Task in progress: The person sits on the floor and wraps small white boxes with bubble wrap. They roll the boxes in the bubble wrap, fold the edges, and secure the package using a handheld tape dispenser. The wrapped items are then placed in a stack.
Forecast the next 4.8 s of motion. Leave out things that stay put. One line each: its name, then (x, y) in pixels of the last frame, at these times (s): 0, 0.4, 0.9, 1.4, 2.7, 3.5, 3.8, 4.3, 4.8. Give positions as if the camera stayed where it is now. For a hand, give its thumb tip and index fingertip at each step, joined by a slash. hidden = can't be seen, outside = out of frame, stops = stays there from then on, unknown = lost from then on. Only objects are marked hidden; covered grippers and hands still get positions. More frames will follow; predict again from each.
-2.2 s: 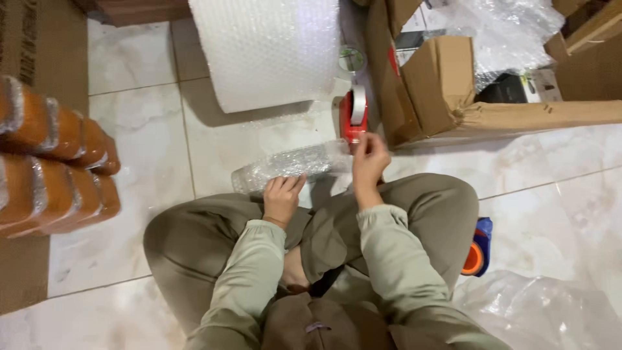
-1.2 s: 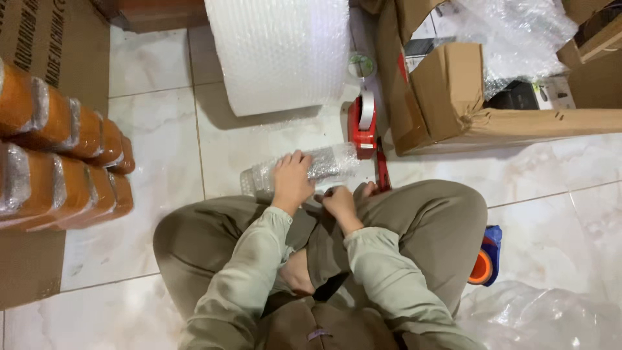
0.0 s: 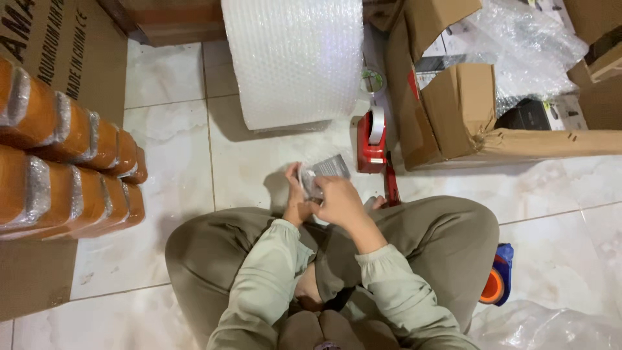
bubble-wrapped small box: (324, 175) (324, 172) (323, 159) (315, 161) (320, 170) stops
left hand: (308, 184)/(297, 167) (329, 193)/(298, 168) (318, 175)/(307, 157) (317, 170)/(313, 167) (323, 181)/(317, 172) (312, 179)/(324, 177) (309, 179)/(323, 176) (311, 180)/(318, 183) (316, 175)/(313, 165)
right hand: (308, 207)/(315, 191) (331, 169)/(346, 117) (330, 170)/(344, 146) (321, 166)/(326, 164) (324, 166)/(327, 169) (380, 167)/(379, 168) (369, 182)/(367, 183) (314, 171)/(326, 169) (322, 185)/(335, 184)

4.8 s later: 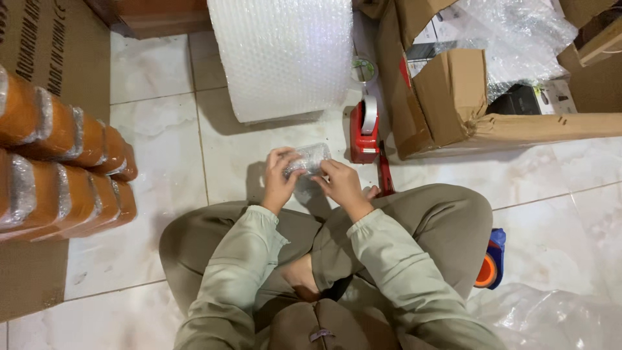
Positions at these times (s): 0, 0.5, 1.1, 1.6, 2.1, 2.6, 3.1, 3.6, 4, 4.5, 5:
bubble-wrapped small box: (307, 163) (312, 175) (318, 180) (322, 179) (314, 166) (305, 156) (300, 165) (299, 177) (305, 172) (308, 178) (305, 178)
left hand: (305, 167)/(301, 157) (298, 176)/(290, 154) (316, 205)/(298, 155) (310, 202)/(294, 152) (314, 191)/(282, 156) (299, 167)/(286, 149) (299, 163)/(290, 163) (296, 174)/(296, 170) (303, 179)/(303, 170) (295, 184)/(307, 178) (295, 183)/(306, 179)
right hand: (312, 177)/(324, 176) (328, 163)/(331, 161) (325, 173)/(317, 148) (325, 192)/(321, 186) (331, 157)/(340, 130) (318, 166)/(324, 142) (305, 156)/(321, 145) (310, 173)/(312, 168) (312, 165)/(311, 167) (377, 143)/(376, 143) (367, 158)/(367, 159)

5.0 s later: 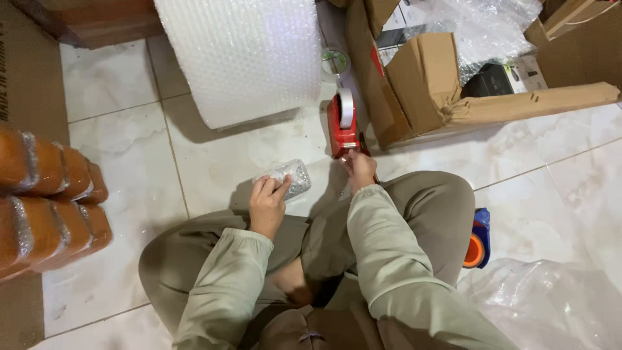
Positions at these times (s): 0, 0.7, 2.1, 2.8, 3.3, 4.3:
bubble-wrapped small box: (288, 181) (287, 185) (287, 197) (265, 187) (235, 180) (240, 176)
blue and orange handheld tape dispenser: (478, 241) (478, 241) (502, 209) (306, 199) (290, 187) (282, 186)
left hand: (278, 187)/(289, 182) (281, 185)/(283, 189) (286, 215)/(282, 184) (296, 222)/(304, 168) (234, 195)/(224, 158) (237, 189)/(233, 159)
right hand: (350, 151)/(350, 153) (288, 176)/(296, 186) (499, 212)/(536, 198) (319, 216)/(299, 190) (307, 205)/(282, 178) (297, 209)/(275, 179)

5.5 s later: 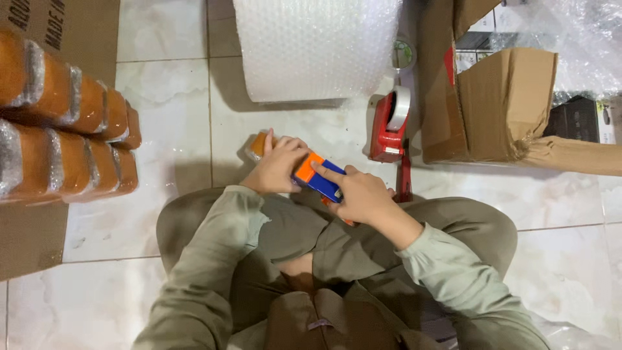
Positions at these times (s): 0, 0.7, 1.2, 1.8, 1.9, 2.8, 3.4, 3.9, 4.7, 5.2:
bubble-wrapped small box: (272, 151) (282, 157) (278, 169) (283, 176) (271, 180) (197, 271) (101, 247) (88, 219) stops
blue and orange handheld tape dispenser: (322, 179) (322, 184) (330, 184) (584, 267) (534, 267) (496, 273) stops
large bubble wrap roll: (316, 48) (316, 48) (316, 48) (316, 48) (316, 48) (316, 48) (316, 48) (316, 48) (316, 48) outside
left hand: (302, 191)/(313, 156) (273, 165)/(282, 131) (270, 172)/(285, 135) (290, 181)/(298, 154) (287, 177)/(275, 154) (229, 275)/(163, 241) (102, 257)/(130, 230) (115, 219)/(129, 203) (266, 100)/(247, 99) (280, 95)/(259, 82)
right hand: (330, 204)/(316, 165) (326, 205)/(318, 181) (334, 209)/(323, 175) (584, 273)/outside (540, 277)/(553, 254) (272, 260)/(267, 200) (291, 223)/(286, 197) (295, 220)/(291, 196) (350, 100)/(362, 88) (349, 100)/(356, 90)

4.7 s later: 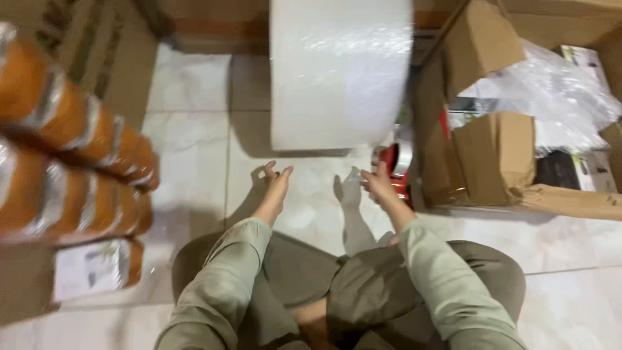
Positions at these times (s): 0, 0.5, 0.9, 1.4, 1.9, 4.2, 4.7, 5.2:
large bubble wrap roll: (339, 70) (349, 83) (346, 79) (325, 93) stops
small white product box: hidden hidden hidden hidden hidden (465, 128) (474, 124) (547, 114)
left hand: (290, 166)/(271, 163) (301, 162)/(284, 150) (294, 184)/(286, 178) (321, 238)/(328, 199) (324, 231)/(332, 213) unknown
right hand: (361, 173)/(371, 164) (357, 172)/(364, 164) (371, 178)/(385, 161) (363, 208)/(365, 190) (348, 207)/(359, 181) (455, 113)/(463, 124) (472, 110)/(483, 124) (555, 116)/(607, 103)

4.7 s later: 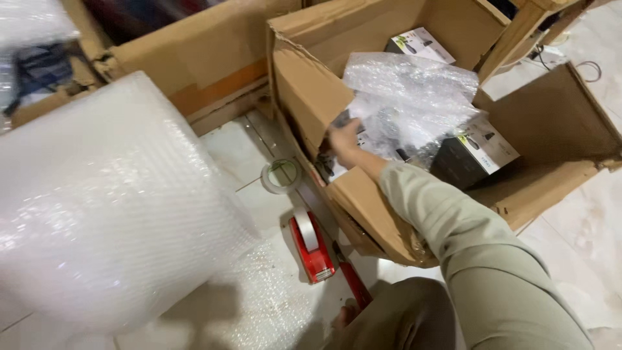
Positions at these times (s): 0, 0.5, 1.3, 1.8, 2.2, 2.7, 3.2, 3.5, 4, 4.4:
small white product box: (340, 128) (385, 122) outside (233, 316) (234, 316) (235, 314) (236, 315) (234, 314) (231, 326) (231, 326)
right hand: (328, 119)/(349, 123) (391, 125)/(430, 86) outside/(243, 321) (242, 343)/(261, 299) (247, 340)/(262, 299) (249, 337)/(262, 298) (249, 337)/(263, 297) (247, 338)/(264, 297) outside/(261, 330) outside

